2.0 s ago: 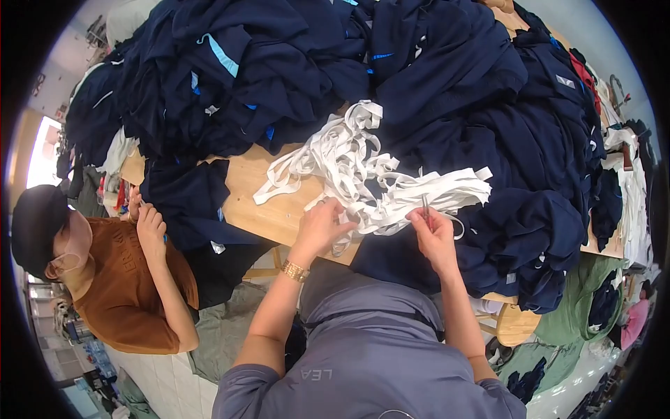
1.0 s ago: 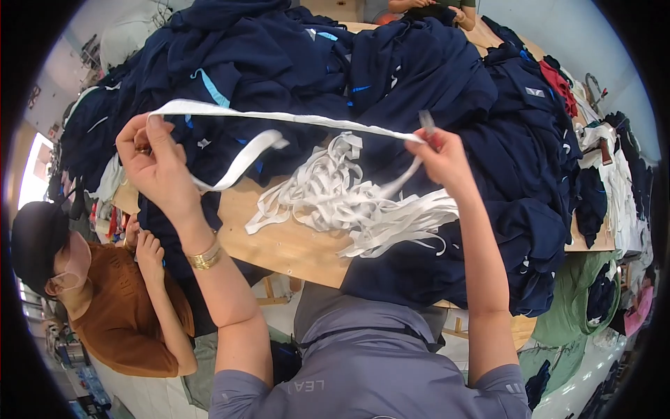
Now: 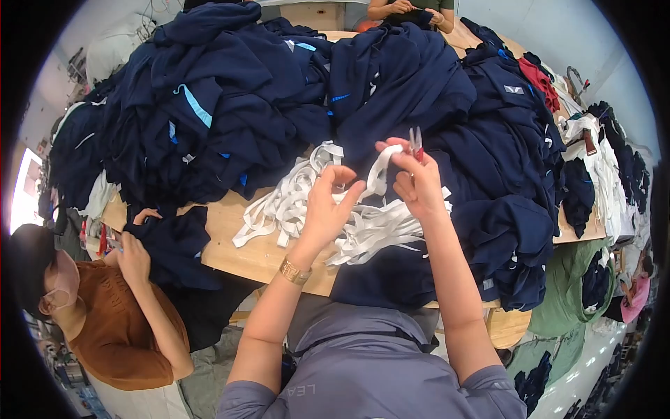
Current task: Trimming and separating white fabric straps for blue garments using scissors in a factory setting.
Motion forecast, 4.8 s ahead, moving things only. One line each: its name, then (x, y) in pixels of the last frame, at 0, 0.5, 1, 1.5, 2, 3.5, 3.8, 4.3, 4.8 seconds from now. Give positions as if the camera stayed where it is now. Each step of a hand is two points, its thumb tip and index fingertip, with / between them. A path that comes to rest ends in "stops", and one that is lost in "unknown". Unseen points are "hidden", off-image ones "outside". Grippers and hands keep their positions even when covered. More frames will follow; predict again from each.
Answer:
red-handled thread snips: (417, 148) (452, 169) (435, 191) (453, 198) (459, 200) (369, 243) (371, 243) (369, 241) (375, 204)
white fabric strap: (381, 170) (404, 190) (402, 198) (406, 208) (403, 210) (367, 225) (368, 226) (365, 230) (356, 211)
left hand: (361, 183)/(355, 181) (369, 218)/(359, 217) (385, 213)/(377, 184) (376, 223)/(373, 229) (368, 228)/(362, 228) (361, 230)/(358, 232) (363, 233)/(359, 235) (363, 238)/(359, 241) (342, 224)/(339, 221)
right hand: (399, 157)/(392, 144) (436, 164)/(431, 158) (412, 190)/(432, 162) (434, 196)/(456, 179) (443, 196)/(460, 187) (376, 233)/(361, 253) (374, 231)/(367, 251) (369, 232)/(368, 253) (366, 210)/(368, 216)

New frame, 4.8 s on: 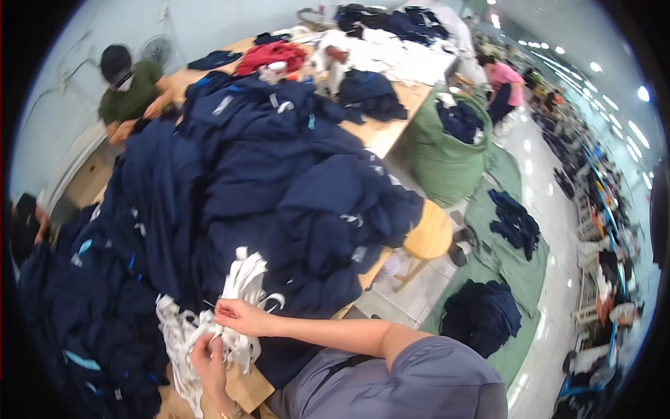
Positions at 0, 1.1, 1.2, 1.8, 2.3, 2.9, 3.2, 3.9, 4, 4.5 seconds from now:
red-handled thread snips: (216, 308) (246, 327) (244, 327) (240, 328) (239, 324) (237, 324) (237, 297) (267, 223) (259, 236) (243, 327)
white fabric strap: (214, 324) (231, 324) (231, 325) (230, 323) (228, 321) (226, 321) (228, 315) (241, 283) (238, 292) (232, 321)
left hand: (218, 339)/(215, 338) (224, 328)/(228, 330) (223, 329)/(228, 330) (230, 328)/(232, 329) stops
right hand: (214, 319)/(222, 319) (244, 321)/(251, 337) (242, 321)/(250, 339) (236, 320)/(249, 336) (236, 315)/(251, 332) (231, 318)/(245, 333) (230, 302)/(236, 309) (258, 232)/(267, 237) (257, 243)/(260, 257) (239, 320)/(250, 337)

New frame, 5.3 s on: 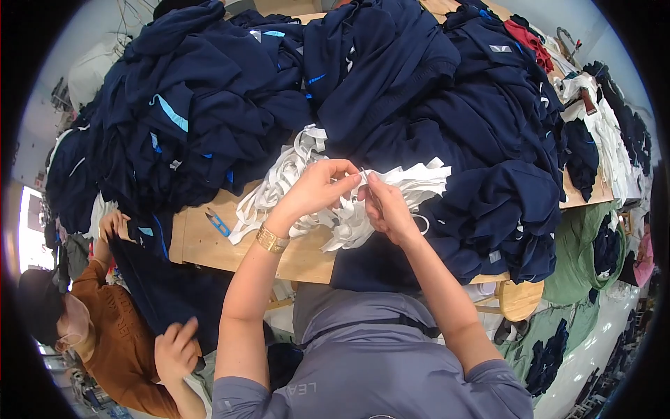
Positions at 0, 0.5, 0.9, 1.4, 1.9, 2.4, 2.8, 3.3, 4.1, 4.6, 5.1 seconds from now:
red-handled thread snips: (368, 189) (370, 197) (366, 202) (370, 210) (371, 211) (368, 214) (379, 179) (461, 165) (319, 125) (466, 64) (388, 166)
white fabric strap: (362, 178) (365, 185) (366, 189) (365, 193) (366, 194) (364, 202) (363, 191) (401, 182) hidden hidden hidden
white fabric strap: hidden hidden hidden hidden hidden hidden hidden (312, 191) (269, 115) (304, 96) (378, 162)
left hand: (359, 178)/(357, 185) (360, 184)/(358, 192) (362, 192)/(359, 201) (359, 195)/(358, 203) (361, 194)/(359, 203) (361, 204)/(357, 213) (369, 200)/(367, 178) (321, 199)/(313, 188) (238, 120)/(240, 89) (178, 163)/(178, 149) (376, 167)/(384, 157)
right hand: (375, 173)/(362, 202) (375, 182)/(363, 208) (372, 188)/(364, 212) (375, 193)/(365, 219) (375, 193)/(369, 220) (371, 199)/(371, 224) (371, 184)/(369, 195) (451, 163)/(455, 166) (309, 142)/(309, 145) (451, 68)/(447, 68) (384, 166)/(379, 142)

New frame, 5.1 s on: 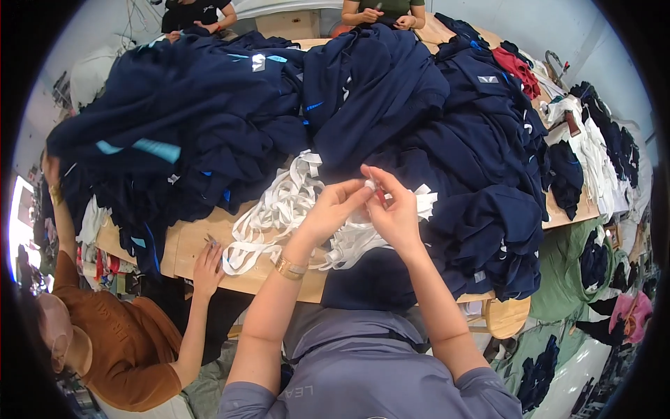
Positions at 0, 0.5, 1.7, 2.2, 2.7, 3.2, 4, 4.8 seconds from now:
red-handled thread snips: (378, 192) (444, 177) (443, 190) (382, 243) (355, 238) (357, 239) (453, 176) (357, 236)
white fabric strap: (368, 188) (389, 198) (386, 208) (377, 212) (349, 228) (352, 230) (389, 201) (349, 225)
left hand: (367, 192)/(374, 183) (347, 206)/(358, 217) (344, 230)/(340, 228) (344, 228)/(340, 228) (348, 231)/(344, 234) (351, 233)/(348, 239) (344, 224)/(347, 231) (345, 226)/(347, 238)
right hand: (374, 191)/(370, 169) (428, 173)/(433, 158) (431, 189)/(439, 184) (387, 231)/(371, 242) (360, 231)/(350, 249) (360, 232)/(355, 250) (436, 175)/(436, 184) (362, 231)/(350, 247)

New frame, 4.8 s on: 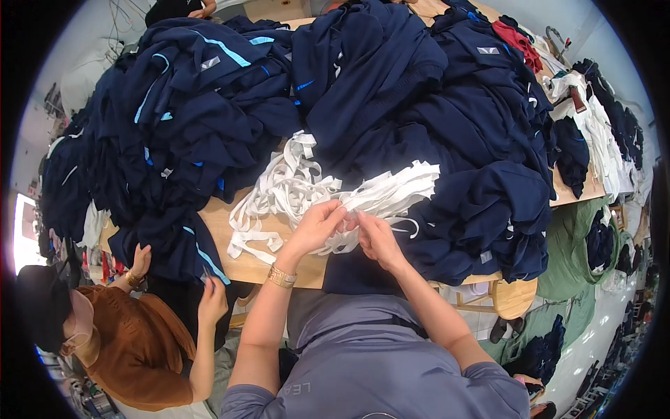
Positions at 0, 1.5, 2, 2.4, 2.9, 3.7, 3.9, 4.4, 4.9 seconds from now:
red-handled thread snips: (357, 218) (378, 201) (452, 167) (412, 202) (357, 219) (355, 218) (359, 215) (416, 167) (458, 168)
white fabric strap: (349, 207) (357, 204) (389, 188) (374, 192) (350, 204) (350, 210) (353, 209) (370, 190) (385, 183)
left hand: (345, 208)/(347, 221) (369, 222)/(363, 191) (346, 210)/(344, 219) (343, 210)/(341, 216) (345, 211)/(341, 214) (352, 215)/(351, 222) (351, 214)/(348, 222) (347, 211)/(345, 208) (337, 211)/(340, 215)
right hand: (362, 213)/(350, 230) (365, 201)/(367, 201) (435, 167)/(436, 172) (420, 196)/(399, 205) (362, 211)/(352, 234) (359, 210)/(357, 232) (362, 209)/(359, 230) (399, 172)/(399, 180) (444, 169)/(439, 170)

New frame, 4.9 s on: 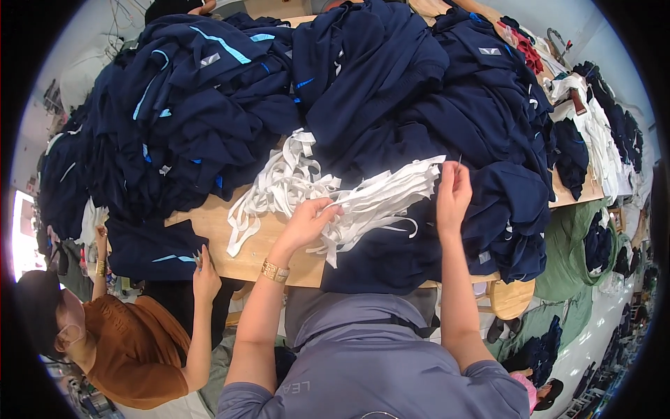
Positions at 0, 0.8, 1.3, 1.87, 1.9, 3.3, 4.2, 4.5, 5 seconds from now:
red-handled thread snips: (459, 168) (362, 220) (356, 215) (354, 218) (354, 218) (389, 153) (419, 141) (407, 169) (440, 142)
white fabric strap: (385, 181) (351, 204) (350, 207) (348, 206) (348, 206) hidden hidden hidden hidden
white fabric strap: hidden hidden hidden hidden hidden (321, 152) (363, 173) (377, 170) (381, 166)
left hand: (336, 209)/(339, 213) (341, 214)/(339, 206) (348, 212)/(348, 215) (346, 211)/(343, 214) (346, 211)/(343, 214) (315, 147)/(314, 144) (304, 192)/(286, 160) (367, 180)/(371, 180) (339, 181)/(336, 187)
right hand: (444, 168)/(439, 169) (362, 202)/(350, 225) (359, 207)/(355, 230) (358, 207)/(356, 232) (358, 207)/(356, 232) (365, 163)/(368, 143) (406, 146)/(392, 128) (389, 169)/(380, 142) (425, 147)/(433, 154)

